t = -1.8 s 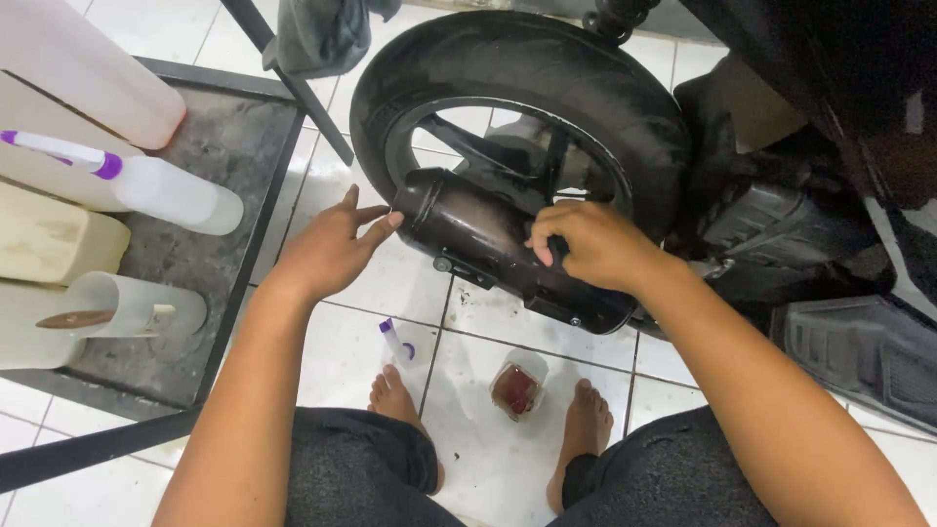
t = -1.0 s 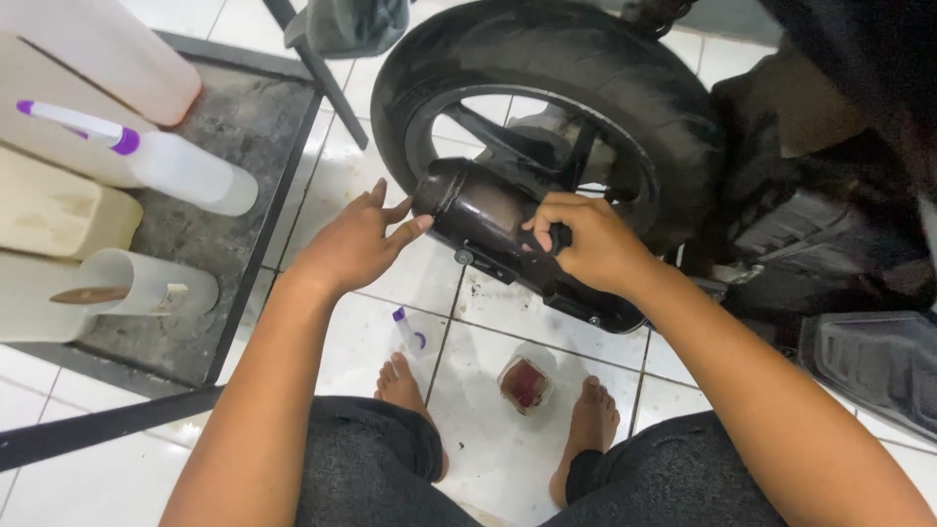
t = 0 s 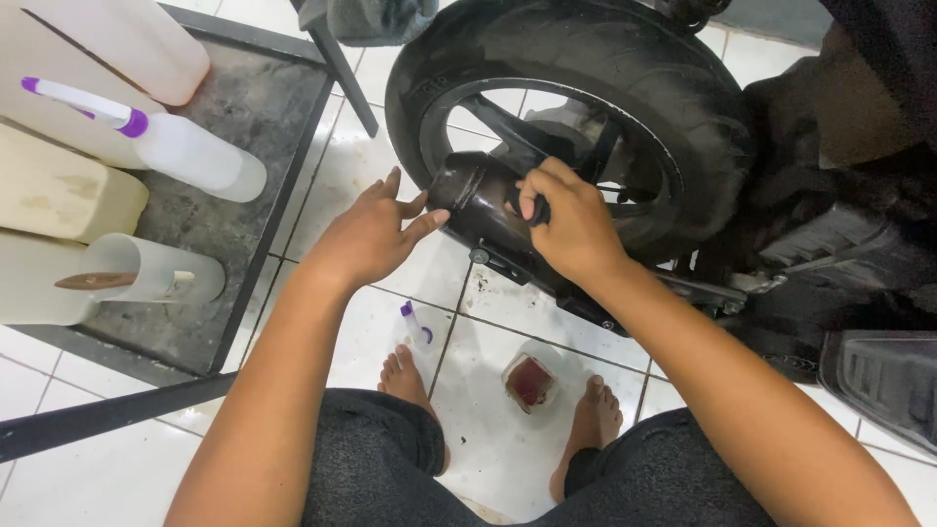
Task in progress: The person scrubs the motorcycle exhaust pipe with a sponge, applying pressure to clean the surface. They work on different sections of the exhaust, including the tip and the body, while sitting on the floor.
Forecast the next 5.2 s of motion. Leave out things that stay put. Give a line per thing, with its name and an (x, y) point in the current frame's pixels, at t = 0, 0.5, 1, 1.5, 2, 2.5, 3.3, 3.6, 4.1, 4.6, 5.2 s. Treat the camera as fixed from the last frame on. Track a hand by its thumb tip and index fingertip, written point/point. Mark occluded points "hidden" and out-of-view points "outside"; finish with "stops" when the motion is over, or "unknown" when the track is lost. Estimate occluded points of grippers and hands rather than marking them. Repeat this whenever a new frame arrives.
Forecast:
black sponge: (539, 209) (537, 204) (530, 180) (498, 181) (493, 226) (519, 205) (502, 228) (468, 222) (522, 211) (526, 165) (462, 219)
right hand: (532, 210)/(532, 218) (518, 205)/(529, 214) (487, 180)/(521, 186) (481, 178)/(487, 189) (499, 219)/(490, 229) (514, 202)/(513, 214) (498, 224)/(494, 239) (475, 211)/(468, 221) (508, 209)/(512, 223) (493, 149)/(511, 165) (468, 209)/(459, 222)

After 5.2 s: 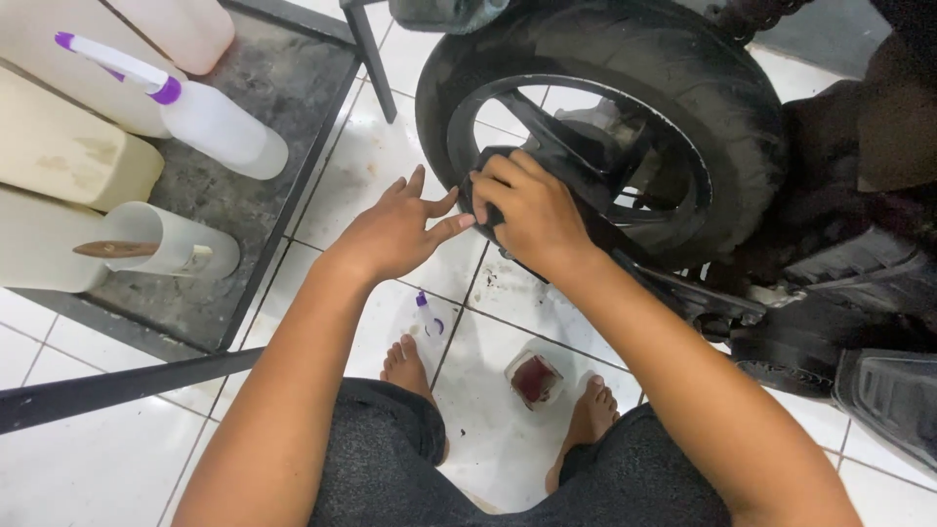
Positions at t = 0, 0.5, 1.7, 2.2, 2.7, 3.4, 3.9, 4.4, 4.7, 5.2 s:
black sponge: (493, 214) (534, 229) (516, 204) (511, 224) (562, 213) (544, 200) (507, 222) (545, 229) (527, 206) (533, 205)
right hand: (499, 204)/(491, 216) (536, 231)/(528, 240) (514, 206)/(509, 216) (520, 221)/(507, 230) (551, 218)/(552, 230) (530, 206)/(533, 209) (508, 208)/(504, 226) (539, 222)/(536, 242) (517, 198)/(517, 213) (535, 198)/(511, 186)

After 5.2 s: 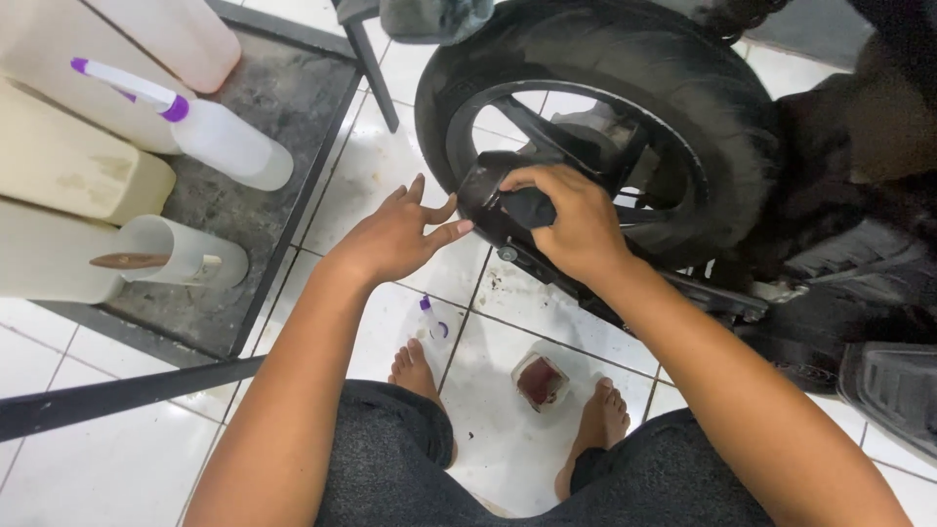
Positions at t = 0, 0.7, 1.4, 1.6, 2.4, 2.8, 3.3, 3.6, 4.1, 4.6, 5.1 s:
black sponge: (529, 206) (481, 201) (479, 202) (475, 209) (474, 203) (505, 182) (534, 240) (535, 230) (521, 229) (553, 248) (533, 212)
left hand: (470, 223)/(449, 210) (456, 227)/(443, 215) (437, 233)/(419, 213) (443, 232)/(425, 213) (448, 237)/(432, 215) (447, 239)/(428, 216) (475, 235)/(451, 211) (484, 233)/(451, 208) (473, 238)/(445, 211) (475, 237)/(446, 210) (465, 236)/(436, 212)
right hand: (530, 199)/(506, 189) (497, 199)/(463, 191) (503, 205)/(463, 200) (497, 207)/(459, 208) (499, 201)/(464, 199) (512, 185)/(481, 176) (555, 238)/(511, 236) (557, 237)/(518, 223) (540, 230)/(504, 227) (562, 245)/(534, 247) (540, 213)/(512, 213)

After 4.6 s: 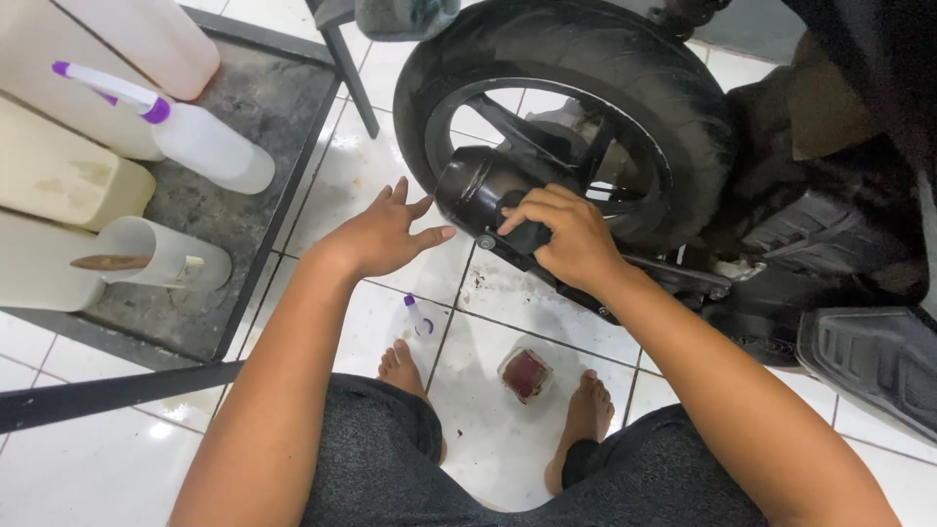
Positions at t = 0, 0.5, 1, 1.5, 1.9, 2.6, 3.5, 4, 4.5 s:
black sponge: (529, 236) (508, 202) (518, 218) (546, 240) (514, 171) (528, 182) (566, 195) (519, 211) (567, 267)
right hand: (538, 234)/(511, 235) (515, 203)/(489, 203) (526, 214)/(500, 217) (553, 241)/(525, 242) (498, 177)/(490, 162) (504, 190)/(500, 175) (538, 214)/(534, 200) (534, 220)/(499, 212) (589, 267)/(556, 272)

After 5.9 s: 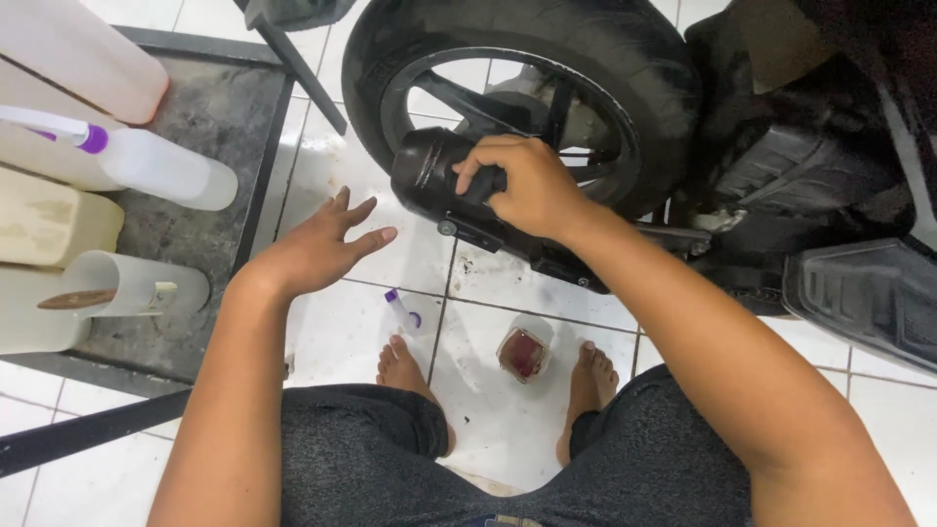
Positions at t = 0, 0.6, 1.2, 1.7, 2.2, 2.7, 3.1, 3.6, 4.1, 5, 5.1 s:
black sponge: (485, 183) (476, 191) (495, 211) (529, 199) (449, 189) (511, 212) (456, 166) (452, 199) (551, 219) stops
right hand: (500, 190)/(465, 193) (494, 198)/(454, 198) (513, 213)/(481, 222) (548, 211)/(504, 216) (466, 190)/(430, 196) (532, 216)/(495, 225) (466, 178)/(432, 171) (470, 200)/(432, 206) (554, 234)/(521, 217) (571, 233)/(535, 234) (565, 234)/(533, 233)

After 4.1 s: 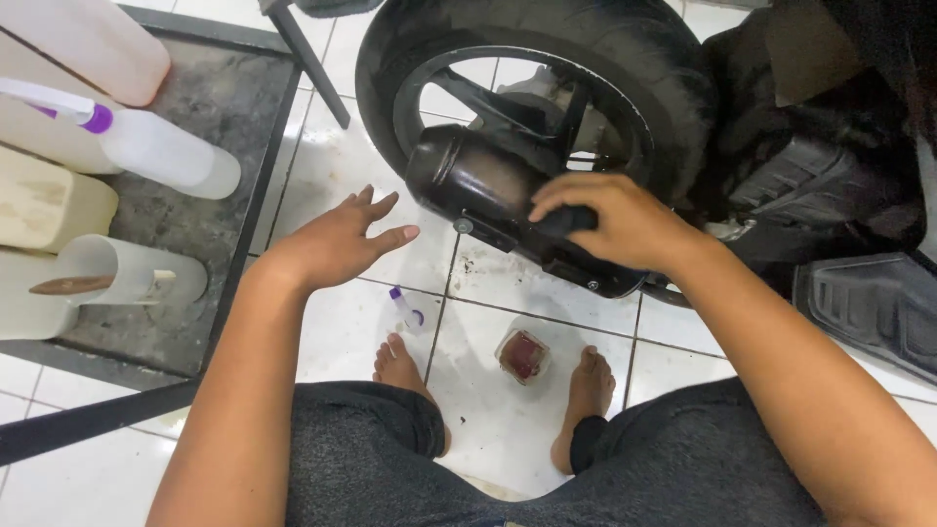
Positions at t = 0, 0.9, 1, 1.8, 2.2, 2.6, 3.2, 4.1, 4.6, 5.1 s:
black sponge: (567, 221) (564, 229) (559, 227) (534, 203) (506, 174) (477, 183) (513, 196) (597, 268) (544, 229) (550, 204)
left hand: (413, 226)/(388, 203) (417, 225)/(390, 204) (417, 225)/(391, 203) (412, 228)/(388, 205) (417, 228)/(392, 205) (409, 229)/(384, 207) (412, 229)/(385, 209) (448, 211)/(416, 171) (438, 215)/(406, 183) (397, 236)/(369, 213)
right hand: (569, 236)/(538, 218) (584, 235)/(549, 236) (578, 237)/(546, 234) (548, 213)/(514, 213) (497, 199)/(476, 186) (498, 194)/(458, 188) (532, 208)/(493, 202) (615, 274)/(587, 262) (561, 227)/(538, 223) (568, 213)/(531, 218)

